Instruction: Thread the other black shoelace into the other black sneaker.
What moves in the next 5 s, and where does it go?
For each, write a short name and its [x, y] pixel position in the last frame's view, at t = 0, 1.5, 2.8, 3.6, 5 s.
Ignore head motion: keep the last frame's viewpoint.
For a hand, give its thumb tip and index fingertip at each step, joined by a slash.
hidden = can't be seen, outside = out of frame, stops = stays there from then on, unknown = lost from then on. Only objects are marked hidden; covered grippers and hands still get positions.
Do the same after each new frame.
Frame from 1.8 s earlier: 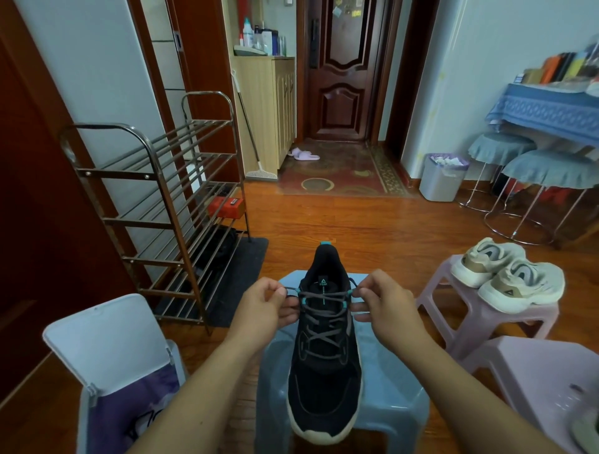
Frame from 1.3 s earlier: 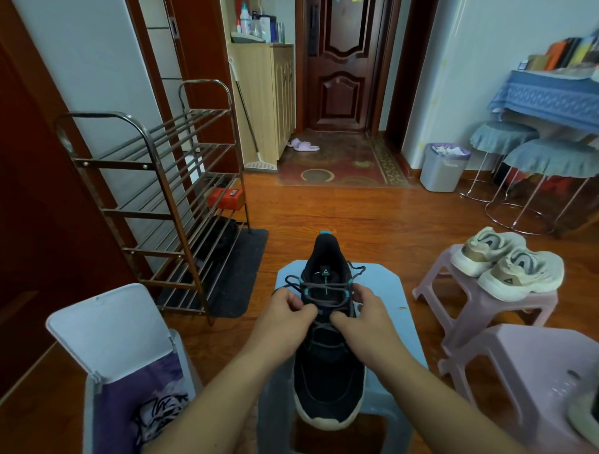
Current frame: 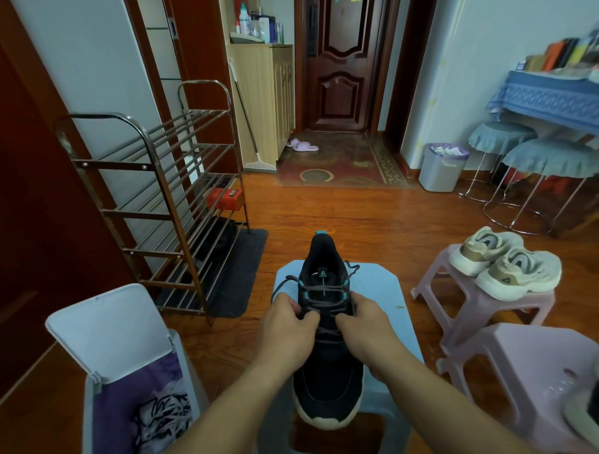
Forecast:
black shoelace: [325, 307] [323, 299] [325, 300] [327, 294] [326, 291]
left hand: [311, 305]/[301, 310] [289, 271]/[297, 273] [321, 279]/[328, 277] [329, 257]/[321, 261] [311, 240]/[307, 247]
right hand: [336, 317]/[325, 299] [346, 266]/[340, 275] [390, 286]/[384, 287] [336, 259]/[324, 239] [356, 255]/[353, 262]

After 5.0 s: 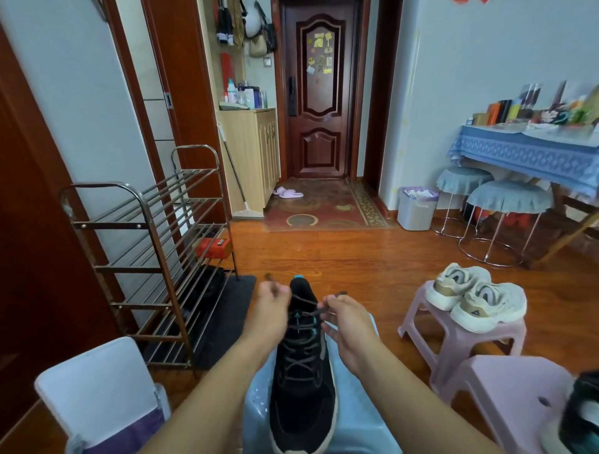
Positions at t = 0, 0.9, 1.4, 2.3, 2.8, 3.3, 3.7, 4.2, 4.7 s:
black sneaker: [303, 373] [303, 373] [303, 373] [303, 373] [303, 373] [303, 373] [303, 373] [303, 373] [292, 359]
black shoelace: [302, 332] [300, 336] [299, 325] [299, 335] [299, 330] [296, 319] [297, 329] [302, 323] [298, 327]
left hand: [287, 285]/[284, 292] [296, 317]/[293, 309] [295, 297]/[273, 311] [313, 291]/[312, 303] [315, 302]/[316, 287] [291, 281]/[300, 301] [286, 298]/[286, 296] [291, 311]/[262, 326] [303, 382]/[274, 308]
right hand: [327, 297]/[324, 303] [296, 315]/[299, 315] [319, 290]/[318, 297] [290, 269]/[288, 259] [293, 255]/[301, 287] [325, 279]/[331, 289] [300, 303]/[298, 309] [340, 286]/[330, 292] [337, 293]/[315, 295]

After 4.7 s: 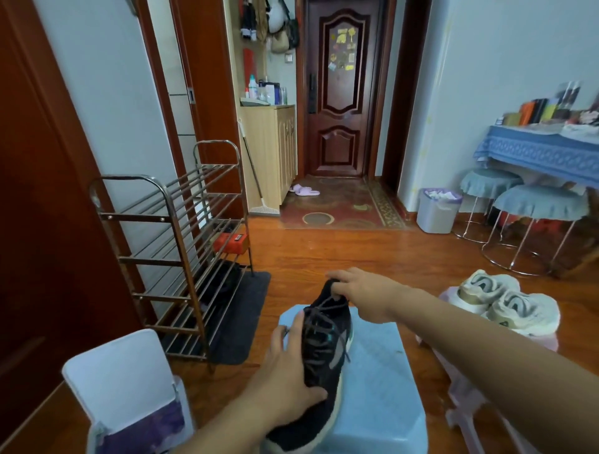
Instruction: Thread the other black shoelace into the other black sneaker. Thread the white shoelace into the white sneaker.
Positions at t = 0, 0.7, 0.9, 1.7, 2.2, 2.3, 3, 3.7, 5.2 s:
black sneaker: [316, 363] [348, 355] [471, 339] [576, 397] [571, 392] stops
black shoelace: [320, 330] [337, 315] [476, 316] [589, 373] [591, 379] stops
white sneaker: [522, 313] [522, 313] [522, 313] [522, 313] [524, 308] [523, 309] [365, 370] [336, 367] hidden
left hand: [326, 388]/[297, 309] [346, 371]/[332, 316] [432, 368]/[414, 322] [401, 324]/[393, 310] [392, 323]/[386, 316] [391, 324]/[386, 317] [310, 329]/[306, 297] [341, 360]/[324, 318] unknown
right hand: [362, 296]/[338, 297] [383, 394]/[384, 376] [487, 394]/[496, 378] [558, 396]/[575, 386] [493, 314]/[505, 304] [495, 315]/[504, 309] [431, 340]/[419, 328] [352, 336]/[357, 327] unknown

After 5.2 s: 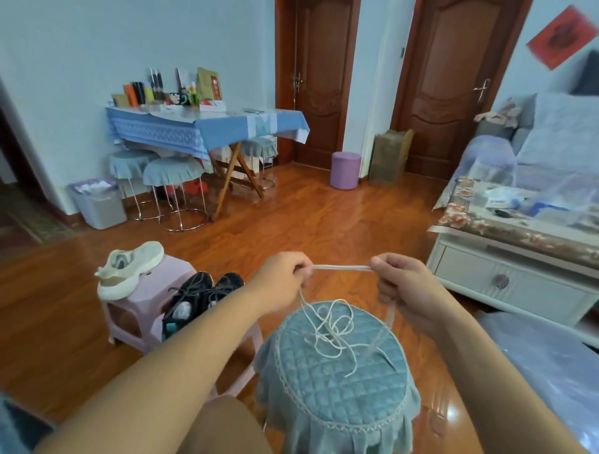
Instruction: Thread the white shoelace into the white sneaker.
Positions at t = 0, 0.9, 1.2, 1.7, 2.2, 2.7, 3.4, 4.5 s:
white shoelace: [335, 269] [208, 298] [229, 291] [170, 265] [118, 333] [151, 294] [213, 239] [253, 267]
white shoelace: [332, 332] [280, 380] [302, 343] [279, 328] [290, 355] [327, 355] [362, 325] [347, 345]
left hand: [308, 267]/[311, 279] [171, 227]/[182, 222] [165, 226]/[177, 221] [12, 206]/[30, 200] [57, 263]/[63, 274] [121, 237]/[132, 243] [169, 143]/[185, 143] [214, 245]/[222, 246]
right hand: [370, 262]/[368, 271] [317, 365]/[325, 367] [371, 320]/[373, 328] [382, 333]/[374, 334] [368, 340]/[372, 329] [170, 312]/[172, 324] [361, 244]/[368, 250] [334, 378]/[340, 351]

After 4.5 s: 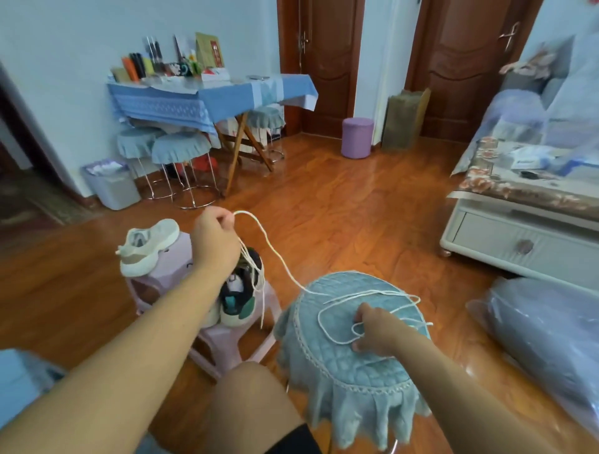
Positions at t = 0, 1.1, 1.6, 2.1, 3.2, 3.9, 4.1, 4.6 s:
white shoelace: [267, 239] outside outside outside outside outside outside outside
left hand: [226, 218]/[234, 219] outside outside outside outside outside outside outside
right hand: [353, 345]/[358, 320] outside outside outside outside outside outside outside

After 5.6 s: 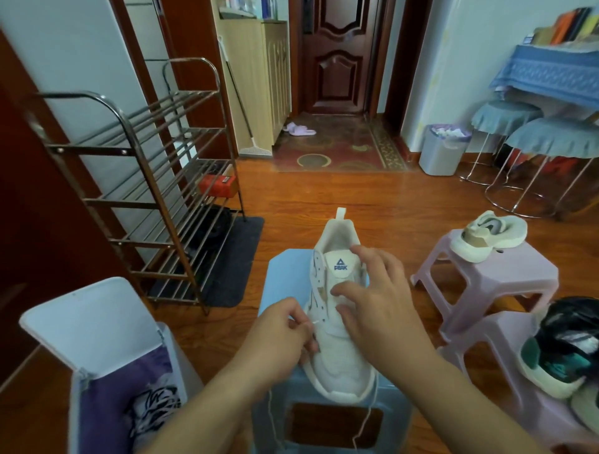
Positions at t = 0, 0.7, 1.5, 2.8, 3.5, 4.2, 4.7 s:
white shoelace: [314, 326] [317, 328] [323, 326] [320, 311] [343, 296] [335, 287] [345, 289]
left hand: [308, 321]/[307, 328] [316, 318]/[314, 328] [327, 326]/[322, 330] [321, 270]/[327, 254] [343, 270]/[357, 282] [341, 254]/[351, 238] [350, 250]/[362, 248]
right hand: [345, 309]/[338, 296] [328, 315]/[319, 310] [324, 312]/[321, 316] [339, 288]/[358, 295] [357, 257]/[360, 265] [342, 263]/[333, 252] [342, 248]/[340, 241]

